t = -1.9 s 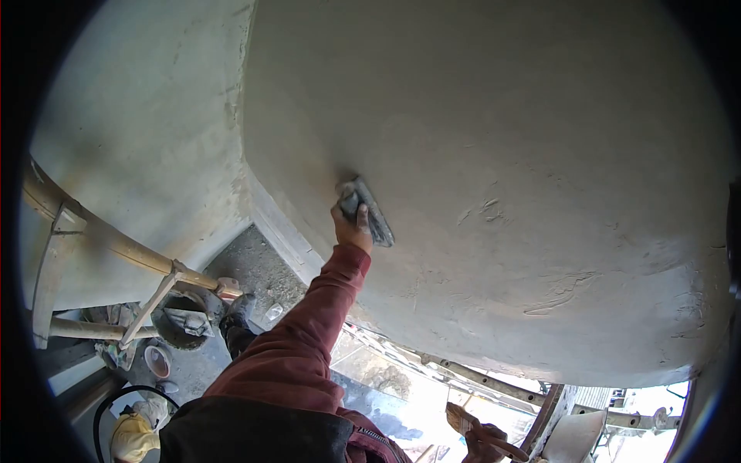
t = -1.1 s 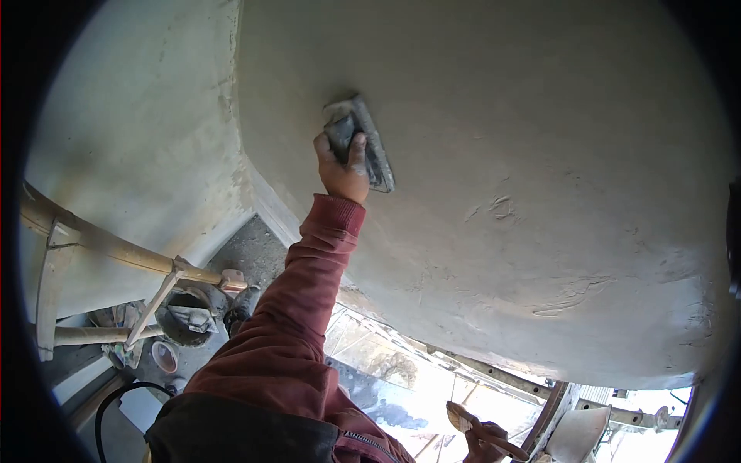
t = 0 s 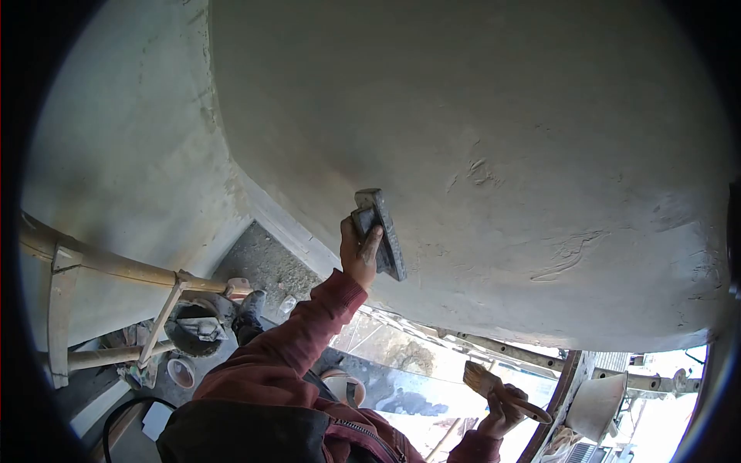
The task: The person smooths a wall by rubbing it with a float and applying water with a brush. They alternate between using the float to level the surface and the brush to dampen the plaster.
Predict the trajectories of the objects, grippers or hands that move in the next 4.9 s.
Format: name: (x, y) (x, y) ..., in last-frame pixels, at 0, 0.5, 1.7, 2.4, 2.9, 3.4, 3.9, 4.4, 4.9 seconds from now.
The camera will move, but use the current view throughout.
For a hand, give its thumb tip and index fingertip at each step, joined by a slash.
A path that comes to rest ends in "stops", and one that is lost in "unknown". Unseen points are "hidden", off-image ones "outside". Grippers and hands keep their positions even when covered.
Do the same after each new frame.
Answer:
grey plastering float: (381, 231) (404, 217) (367, 220) (367, 209) (396, 228) (391, 234) (446, 218) (324, 269) (371, 391)
wooden-handled paintbrush: (499, 391) (480, 402) (495, 390) (487, 399) (482, 405) (487, 403) (483, 404) (471, 409) (408, 339)
left hand: (381, 234)/(371, 223) (397, 215)/(377, 209) (359, 219)/(354, 219) (363, 206)/(351, 205) (387, 229)/(369, 220) (388, 231)/(373, 225) (447, 231)/(424, 213) (319, 258)/(316, 259) (372, 400)/(415, 388)
right hand: (489, 397)/(510, 387) (471, 408)/(490, 401) (487, 397)/(506, 387) (472, 397)/(482, 391) (473, 399)/(474, 398) (478, 397)/(475, 405) (474, 391)/(475, 404) (457, 410)/(470, 405) (391, 354)/(400, 349)

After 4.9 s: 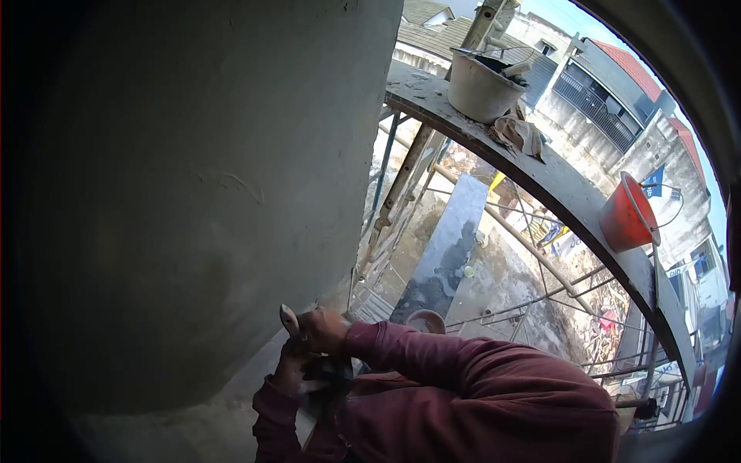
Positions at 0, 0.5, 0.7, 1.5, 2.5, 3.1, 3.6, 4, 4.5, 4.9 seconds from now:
grey plastering float: (325, 368) (311, 404) (304, 394) (293, 355) (257, 331) (225, 280) (203, 271) (240, 392) (255, 371) (261, 345)
wooden-handled paintbrush: (293, 326) (271, 361) (266, 359) (231, 362) (247, 440) outside outside (206, 434) (217, 388) (234, 436)
left hand: (330, 372)/(323, 338) (286, 375)/(290, 367) (306, 395)/(290, 376) (240, 363)/(169, 375) (256, 435)/(243, 430) outside/(228, 462) outside (225, 443)/(223, 435) (220, 400)/(221, 393) (217, 429)/(223, 424)
right hand: (300, 344)/(303, 332) (305, 391)/(300, 373) (301, 383)/(297, 370) (313, 368)/(295, 353) (264, 342)/(260, 327) (221, 294)/(236, 271) (211, 297)/(221, 268) (243, 390)/(239, 364) (259, 364)/(249, 357) (263, 338)/(261, 327)

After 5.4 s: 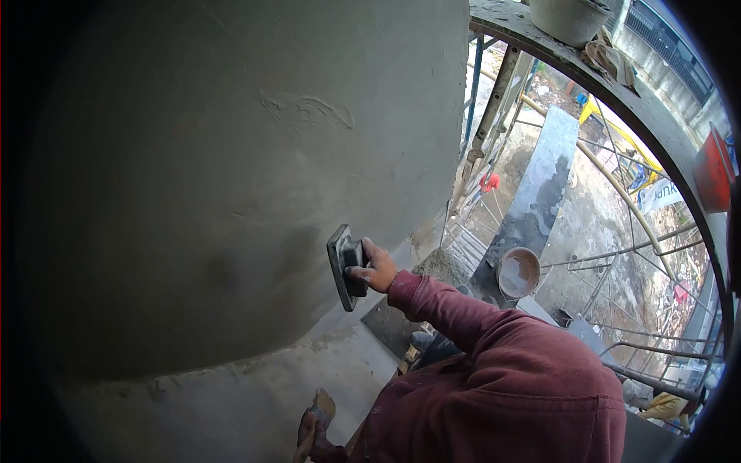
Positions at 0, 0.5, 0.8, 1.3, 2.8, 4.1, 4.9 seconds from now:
grey plastering float: (346, 266) (312, 212) (306, 191) (295, 236) (298, 230) (301, 197) (282, 183)
wooden-handled paintbrush: (315, 422) (320, 420) (318, 425) (309, 418) (309, 417) (303, 410) (300, 406)
left hand: (311, 421)/(303, 413) (325, 418)/(316, 411) (325, 422)/(313, 416) (311, 419)/(297, 413) (309, 418)/(298, 413) (303, 415)/(289, 408) (300, 413)/(283, 406)
right hand: (348, 270)/(361, 252) (313, 233)/(326, 203) (301, 209)/(313, 178) (308, 252)/(307, 224) (300, 244)/(313, 220) (301, 220)/(313, 192) (293, 205)/(301, 174)

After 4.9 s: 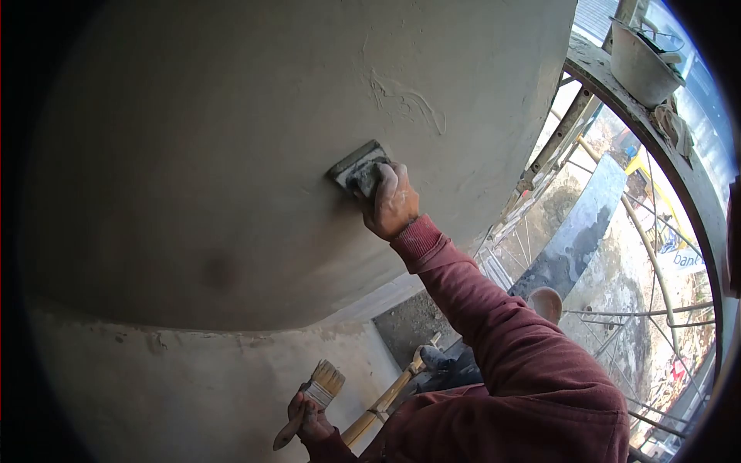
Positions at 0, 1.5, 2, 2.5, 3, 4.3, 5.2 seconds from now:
grey plastering float: (360, 171) (382, 178) (364, 333) (384, 200) (379, 216) (365, 165) (380, 300)
wooden-handled paintbrush: (314, 398) (310, 404) (337, 374) (329, 396) (323, 393) (330, 399) (313, 383)
left hand: (312, 405)/(295, 394) (309, 411)/(292, 398) (344, 372)/(335, 365) (331, 398)/(321, 390) (323, 398)/(310, 389) (327, 403)/(314, 395) (315, 389)/(303, 380)
right hand: (365, 196)/(384, 168) (371, 194)/(388, 169) (361, 310)/(365, 299) (378, 209)/(403, 194) (372, 219)/(394, 199) (362, 195)/(385, 168) (377, 291)/(381, 277)

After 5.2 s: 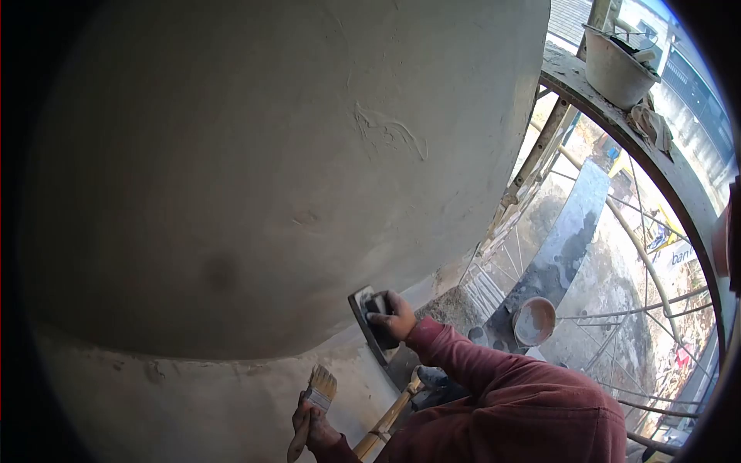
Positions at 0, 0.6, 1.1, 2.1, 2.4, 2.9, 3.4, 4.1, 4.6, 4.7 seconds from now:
grey plastering float: (374, 323) (378, 185) (357, 211) (328, 158) (356, 211) (363, 186) (363, 222) (371, 205) (346, 181) (347, 205)
wooden-handled paintbrush: (314, 406) (339, 411) (337, 406) (334, 413) (333, 411) (333, 418) (337, 412) (338, 409) (335, 413) (331, 415)
left hand: (316, 411)/(304, 404) (344, 412)/(333, 405) (336, 408)/(322, 398) (336, 415)/(323, 403) (335, 416)/(319, 407) (330, 423)/(316, 415) (335, 416)/(322, 408) (336, 414)/(320, 404) (335, 420)/(319, 410) (331, 420)/(315, 411)
right hand: (370, 314)/(373, 300) (382, 210)/(388, 180) (365, 221)/(363, 193) (345, 187)/(356, 150) (359, 225)/(367, 198) (369, 211)/(390, 184) (366, 232)/(383, 206) (382, 219)/(391, 188) (353, 207)/(367, 173) (350, 220)/(358, 186)

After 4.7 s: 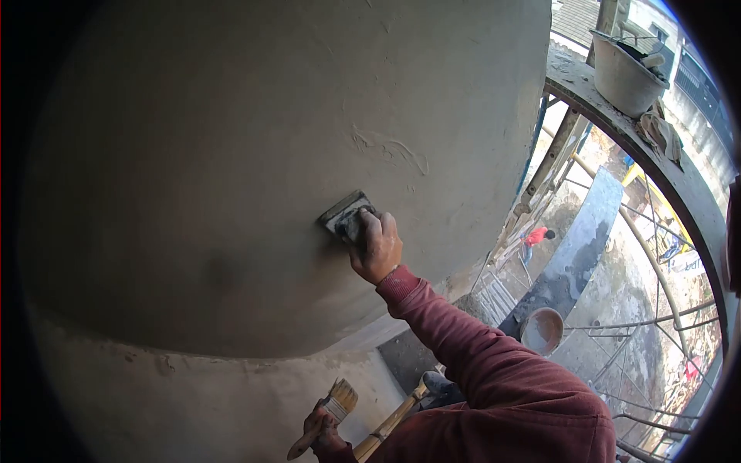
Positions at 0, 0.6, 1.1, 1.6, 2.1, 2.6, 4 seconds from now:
grey plastering float: (348, 219) (286, 171) (211, 121) (380, 358) outside outside outside
wooden-handled paintbrush: (329, 413) (325, 423) (313, 416) (336, 385) (351, 379) (367, 352) (370, 342)
left hand: (328, 418)/(314, 408) (321, 426)/(308, 420) (311, 415)/(299, 406) (340, 381)/(335, 372) (352, 378)/(340, 364) (359, 358)/(354, 345) (363, 348)/(358, 333)
right hand: (351, 232)/(358, 201) (272, 175)/(308, 149) (217, 151)/(231, 108) (376, 349)/(375, 329) outside (482, 6)/outside outside

